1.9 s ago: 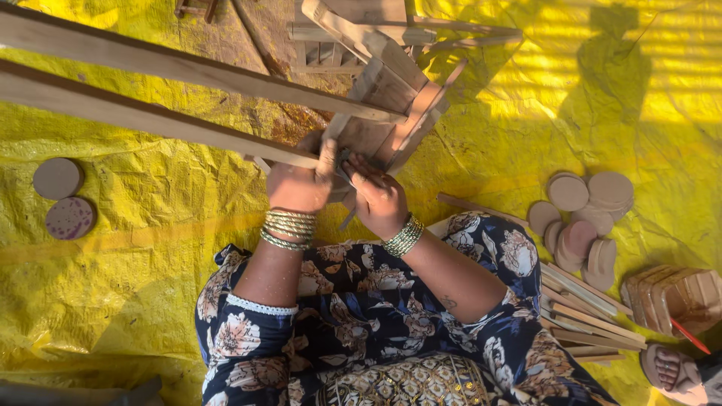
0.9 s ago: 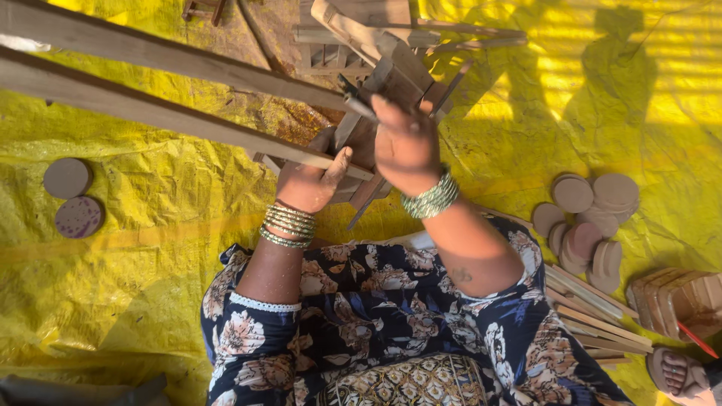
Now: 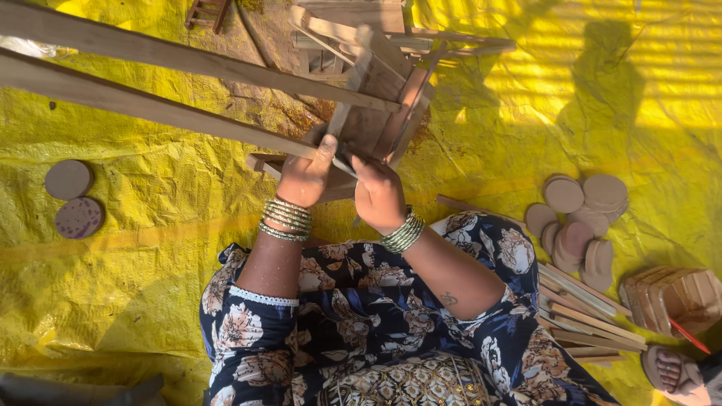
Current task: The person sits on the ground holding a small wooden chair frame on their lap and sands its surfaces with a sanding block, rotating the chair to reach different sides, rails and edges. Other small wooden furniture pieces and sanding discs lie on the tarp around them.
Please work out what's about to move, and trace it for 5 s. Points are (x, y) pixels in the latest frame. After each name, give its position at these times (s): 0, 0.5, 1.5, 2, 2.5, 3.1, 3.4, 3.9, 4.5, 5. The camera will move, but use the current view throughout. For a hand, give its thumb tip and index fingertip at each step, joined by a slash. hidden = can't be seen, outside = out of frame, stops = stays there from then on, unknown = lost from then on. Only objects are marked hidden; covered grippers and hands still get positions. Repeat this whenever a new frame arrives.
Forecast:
wooden chair frame with two long rails: (363, 108) (363, 105) (321, 95) (321, 98) (305, 100) (299, 106) (302, 107) (322, 110) (335, 112) (344, 122)
dark sanding block: (345, 161) (360, 147) (321, 175) (355, 182) (364, 196) (359, 191) (380, 139) (386, 128) (400, 134) (428, 126)
left hand: (336, 140)/(331, 128) (336, 141)/(331, 125) (289, 129)/(289, 116) (304, 128)/(284, 117) (281, 129)/(269, 116) (269, 136)/(258, 117) (269, 137)/(259, 118) (293, 144)/(279, 125) (302, 147)/(291, 121) (307, 153)/(297, 127)
right hand: (362, 176)/(350, 155) (372, 172)/(360, 144) (335, 200)/(323, 172) (374, 191)/(361, 176) (378, 198)/(368, 193) (374, 199)/(363, 177) (379, 153)/(397, 122) (368, 158)/(377, 130) (383, 148)/(405, 127) (411, 129)/(440, 112)

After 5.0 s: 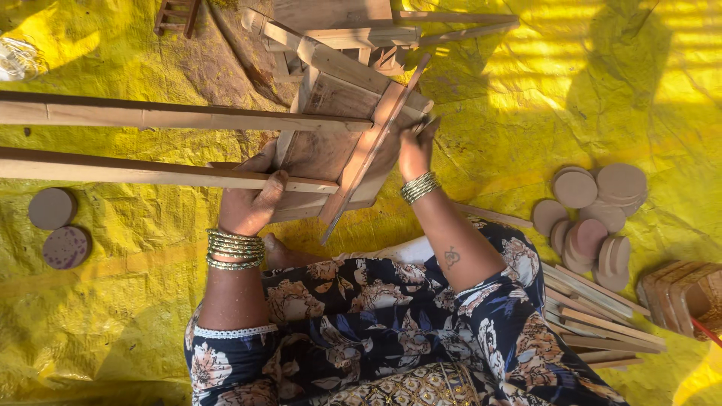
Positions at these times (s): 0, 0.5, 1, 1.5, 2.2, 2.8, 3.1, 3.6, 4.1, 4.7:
wooden chair frame with two long rails: (323, 135) (297, 139) (305, 138) (322, 144) (304, 136) (303, 129) (304, 135) (305, 132) (313, 140) (314, 140)
dark sanding block: (422, 124) (379, 179) (411, 137) (414, 142) (404, 138) (378, 179) (423, 122) (376, 174) (391, 160) (387, 167)
left hand: (284, 175)/(272, 145) (254, 175)/(248, 144) (264, 177)/(256, 147) (285, 177)/(275, 146) (270, 172)/(260, 142) (266, 165)/(254, 141) (273, 176)/(254, 145) (283, 177)/(258, 141) (290, 181)/(263, 140) (292, 176)/(265, 141)
right hand: (403, 129)/(434, 107) (360, 185)/(369, 163) (396, 149)/(402, 121) (386, 162)/(393, 125) (385, 160)/(382, 133) (361, 191)/(362, 179) (402, 146)/(397, 116) (364, 185)/(365, 157) (373, 171)/(384, 160) (374, 180)/(387, 170)

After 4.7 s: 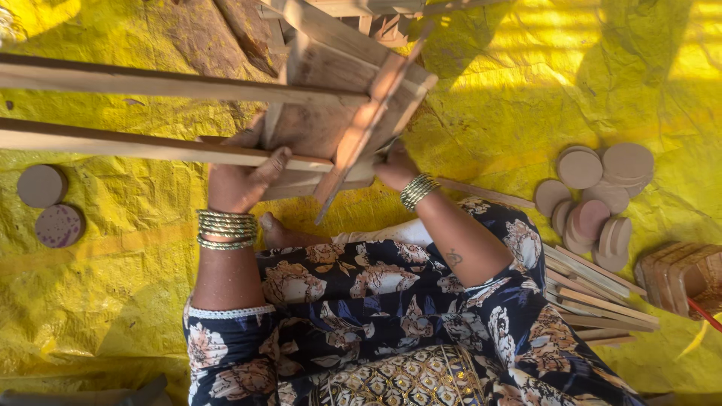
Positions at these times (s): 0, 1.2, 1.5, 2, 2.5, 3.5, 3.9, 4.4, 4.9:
dark sanding block: (387, 145) (362, 134) (393, 90) (362, 158) (418, 88) hidden hidden hidden hidden
left hand: (289, 154)/(259, 116) (273, 152)/(248, 116) (280, 157)/(252, 118) (273, 151)/(255, 125) (287, 148)/(267, 140) (267, 141)/(250, 134) (278, 140)/(257, 133) (293, 145)/(274, 137) (289, 141)/(272, 133)
right hand: (373, 159)/(387, 148) (346, 179)/(346, 154) (384, 140)/(386, 101) (343, 190)/(342, 166) (385, 133)/(401, 92) (359, 173)/(361, 142) (374, 155)/(372, 120) (369, 146)/(383, 112) (364, 176)/(369, 159)

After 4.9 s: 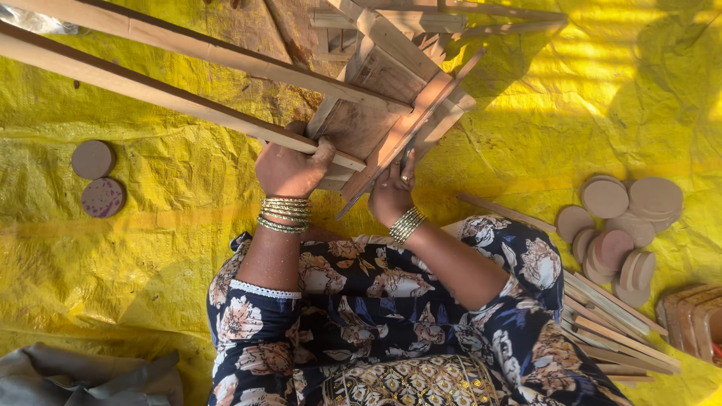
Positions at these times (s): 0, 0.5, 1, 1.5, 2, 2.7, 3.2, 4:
wooden chair frame with two long rails: (361, 113) (351, 102) (355, 104) (359, 110) (373, 124) (369, 127) (381, 128) (371, 131)
dark sanding block: hidden hidden hidden (455, 107) (426, 150) (392, 124) (429, 149) (492, 132)
left hand: (327, 139)/(311, 130) (322, 131)/(306, 130) (329, 130)/(312, 133) (328, 133)/(310, 132) (349, 142)/(328, 141) (352, 140)/(328, 143) (355, 138)/(327, 142) (327, 133)/(286, 107)
right hand: (389, 184)/(395, 168) (392, 174)/(409, 137) (405, 177)/(414, 133) (448, 137)/(466, 89) (437, 173)/(424, 132) (394, 168)/(390, 115) (426, 177)/(423, 129) (471, 159)/(492, 118)

